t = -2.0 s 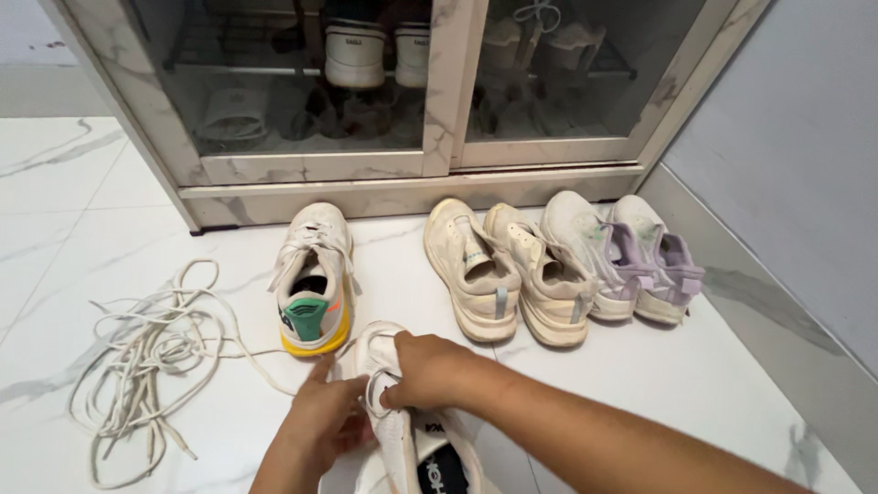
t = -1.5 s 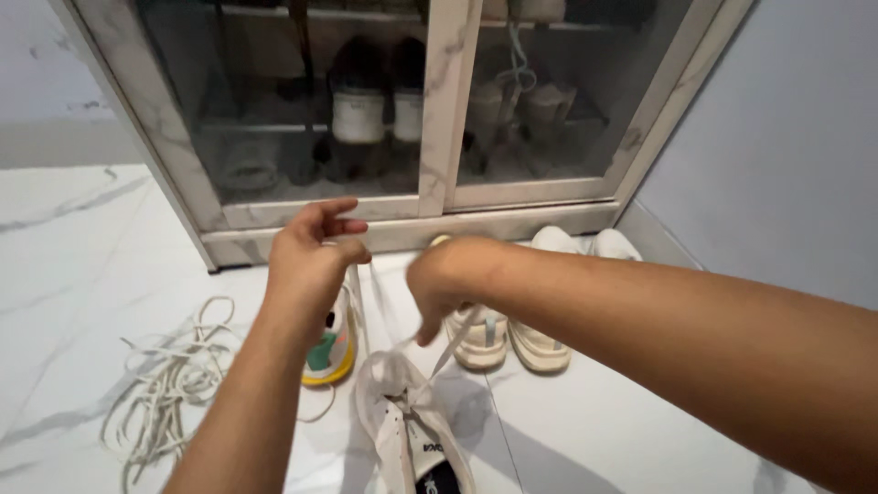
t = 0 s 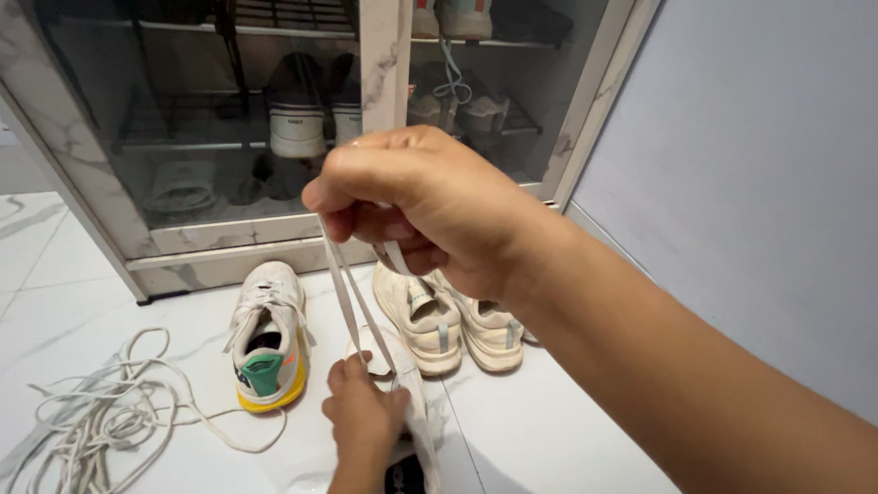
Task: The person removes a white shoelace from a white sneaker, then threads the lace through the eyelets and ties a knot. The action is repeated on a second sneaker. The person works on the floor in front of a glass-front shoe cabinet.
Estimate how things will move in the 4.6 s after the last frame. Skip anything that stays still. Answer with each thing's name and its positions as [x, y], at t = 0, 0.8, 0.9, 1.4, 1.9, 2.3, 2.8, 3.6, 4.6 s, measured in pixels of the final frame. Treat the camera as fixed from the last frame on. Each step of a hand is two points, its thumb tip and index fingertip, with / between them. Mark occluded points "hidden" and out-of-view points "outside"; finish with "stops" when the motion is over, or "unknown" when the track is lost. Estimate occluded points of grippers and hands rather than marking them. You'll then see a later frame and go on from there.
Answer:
white Hoka sneaker with yellow sole: [406, 436] [389, 420] [388, 422] [383, 422] [379, 431] [396, 435] [385, 442] stops
flat white shoelace: [350, 295] [376, 278] [377, 277] [378, 280] [370, 290] [396, 328] [380, 338] [374, 346] [360, 358]
left hand: [398, 394]/[367, 360] [363, 343]/[362, 351] [367, 348]/[367, 349] [336, 325]/[348, 331] [327, 339]/[344, 332] [364, 333]/[363, 337] [347, 346]/[360, 334] [353, 357]/[374, 340] [345, 399]/[370, 389]
right hand: [327, 188]/[344, 217] [341, 166]/[359, 210] [347, 162]/[361, 209] [352, 159]/[359, 209] [359, 179]/[365, 223] [394, 309]/[402, 302] [388, 326]/[405, 340] [404, 349]/[423, 345] [407, 342]/[402, 348]

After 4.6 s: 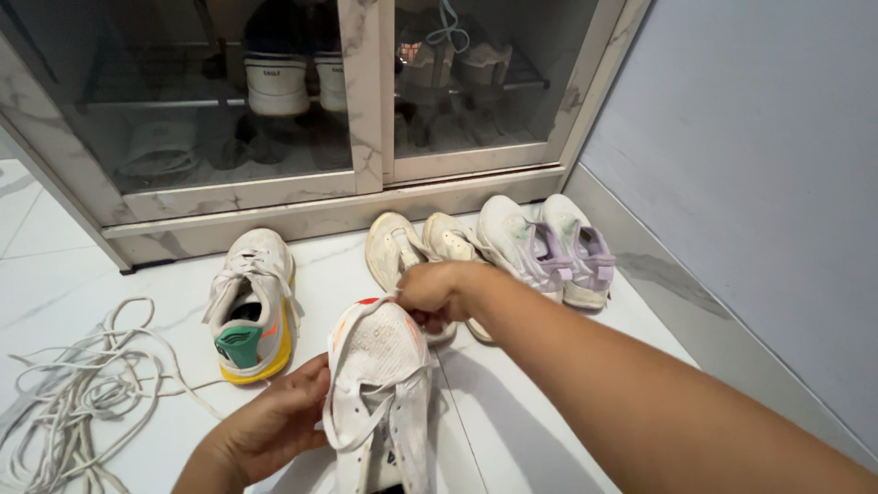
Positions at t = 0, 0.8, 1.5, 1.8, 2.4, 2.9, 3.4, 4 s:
white Hoka sneaker with yellow sole: [380, 409] [363, 404] [332, 299] [332, 299] [332, 299] [366, 340] [375, 420] [376, 440]
flat white shoelace: [350, 322] [327, 302] [392, 225] [390, 219] [364, 153] [305, 106] [333, 171] [385, 384]
left hand: [330, 365]/[360, 355] [320, 375]/[323, 350] outside outside outside [393, 349]/[384, 323] [376, 334]/[372, 339] [360, 342]/[352, 320]
right hand: [399, 306]/[395, 312] [336, 279]/[325, 270] [298, 82]/[288, 95] [301, 37]/[302, 12] outside outside outside [338, 373]/[381, 358]

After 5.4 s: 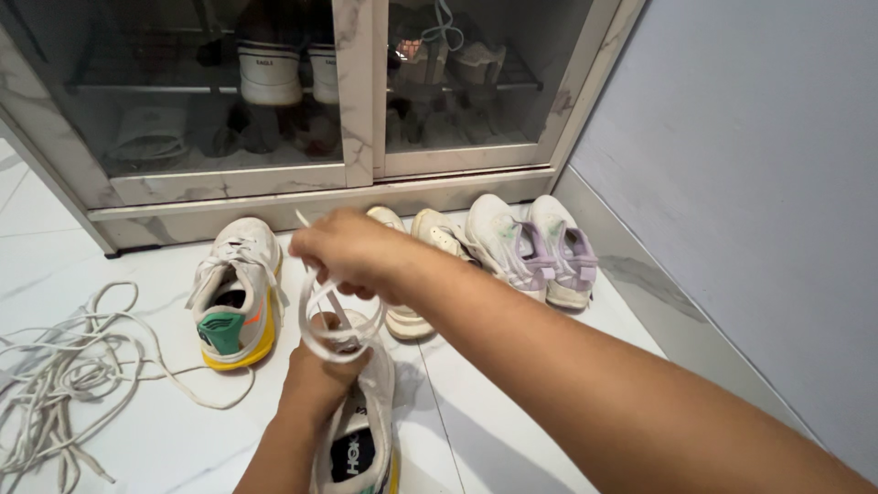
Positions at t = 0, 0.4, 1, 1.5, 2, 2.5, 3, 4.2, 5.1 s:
white Hoka sneaker with yellow sole: [359, 419] [356, 411] [338, 350] [338, 350] [338, 350] [338, 350] [338, 350] [338, 350] [336, 389]
flat white shoelace: [336, 309] [321, 273] [359, 109] outside outside outside outside [266, 199] [270, 409]
left hand: [367, 347]/[340, 332] [358, 346]/[341, 334] [343, 118]/[366, 116] outside unknown
right hand: [295, 245]/[314, 266] [276, 174]/[301, 212] outside unknown

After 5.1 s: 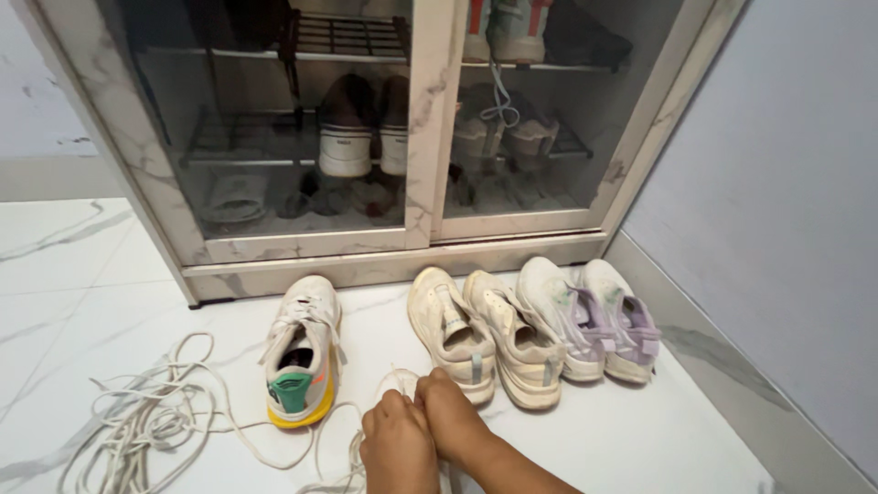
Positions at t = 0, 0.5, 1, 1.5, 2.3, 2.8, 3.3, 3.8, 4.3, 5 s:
white Hoka sneaker with yellow sole: [406, 446] [416, 455] [431, 420] [431, 420] [431, 420] hidden hidden hidden hidden [400, 407]
flat white shoelace: [336, 460] [345, 470] [348, 270] [422, 255] [512, 182] [526, 82] [474, 127] [446, 13] [480, 101] [293, 306]
left hand: [415, 400]/[406, 410] [422, 406]/[404, 415] [354, 271]/[360, 281] [430, 38]/[459, 82] [414, 319]/[416, 337] [399, 314]/[403, 330] outside outside outside [193, 134]/[229, 149]
right hand: [422, 390]/[420, 403] [421, 394]/[420, 396] [400, 377]/[393, 373] [432, 114]/[424, 109] outside outside outside outside outside [413, 391]/[411, 384]

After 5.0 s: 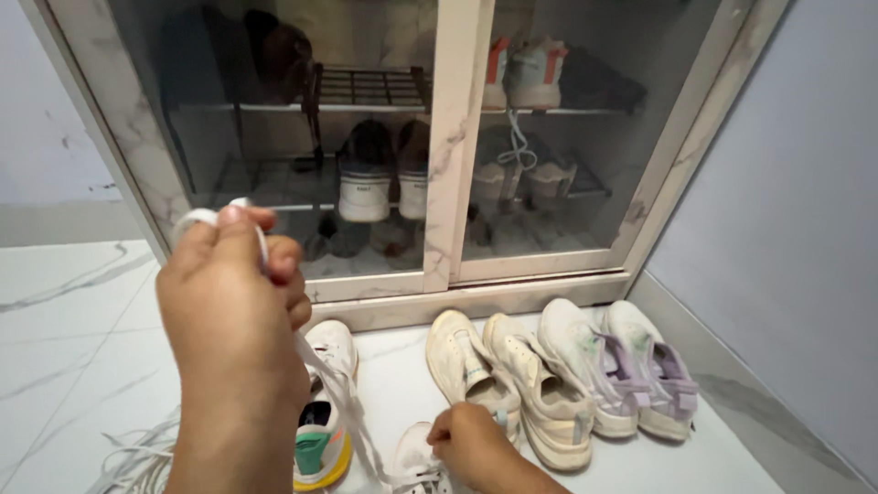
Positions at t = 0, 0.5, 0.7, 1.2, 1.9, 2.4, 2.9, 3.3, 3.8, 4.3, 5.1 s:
white Hoka sneaker with yellow sole: [423, 467] outside outside outside outside [411, 478] outside outside outside hidden hidden
flat white shoelace: [322, 370] [441, 457] [428, 458] [407, 444] [415, 457] [377, 370] [430, 438] [430, 422] [434, 421] [439, 139] [412, 77]
left hand: [242, 221]/[274, 233] [429, 440]/[428, 457] [421, 442]/[425, 457] [399, 452]/[408, 467] [375, 389]/[388, 403] [282, 217]/[313, 229] [382, 328]/[403, 346] [420, 407]/[431, 414] [420, 395]/[425, 400] [445, 9]/[464, 53] outside
right hand: [437, 450]/[434, 442] [443, 461]/[447, 465] [437, 453]/[441, 460] [423, 465]/[431, 465] [427, 468]/[427, 455] [408, 468]/[414, 464] [431, 417]/[416, 407] [443, 398]/[434, 400] [445, 414]/[445, 390] outside outside

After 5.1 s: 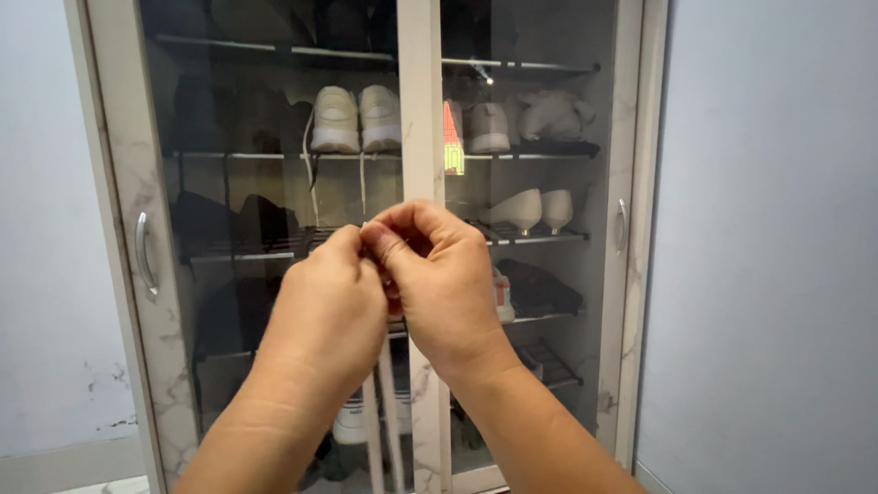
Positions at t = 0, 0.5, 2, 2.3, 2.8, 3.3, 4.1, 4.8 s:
flat white shoelace: [383, 398] [398, 413] outside outside outside outside outside outside
left hand: [364, 247]/[378, 260] [393, 273]/[399, 254] outside/[348, 481] outside outside outside outside outside
right hand: [372, 229]/[364, 237] [378, 236]/[377, 253] outside outside outside outside outside outside

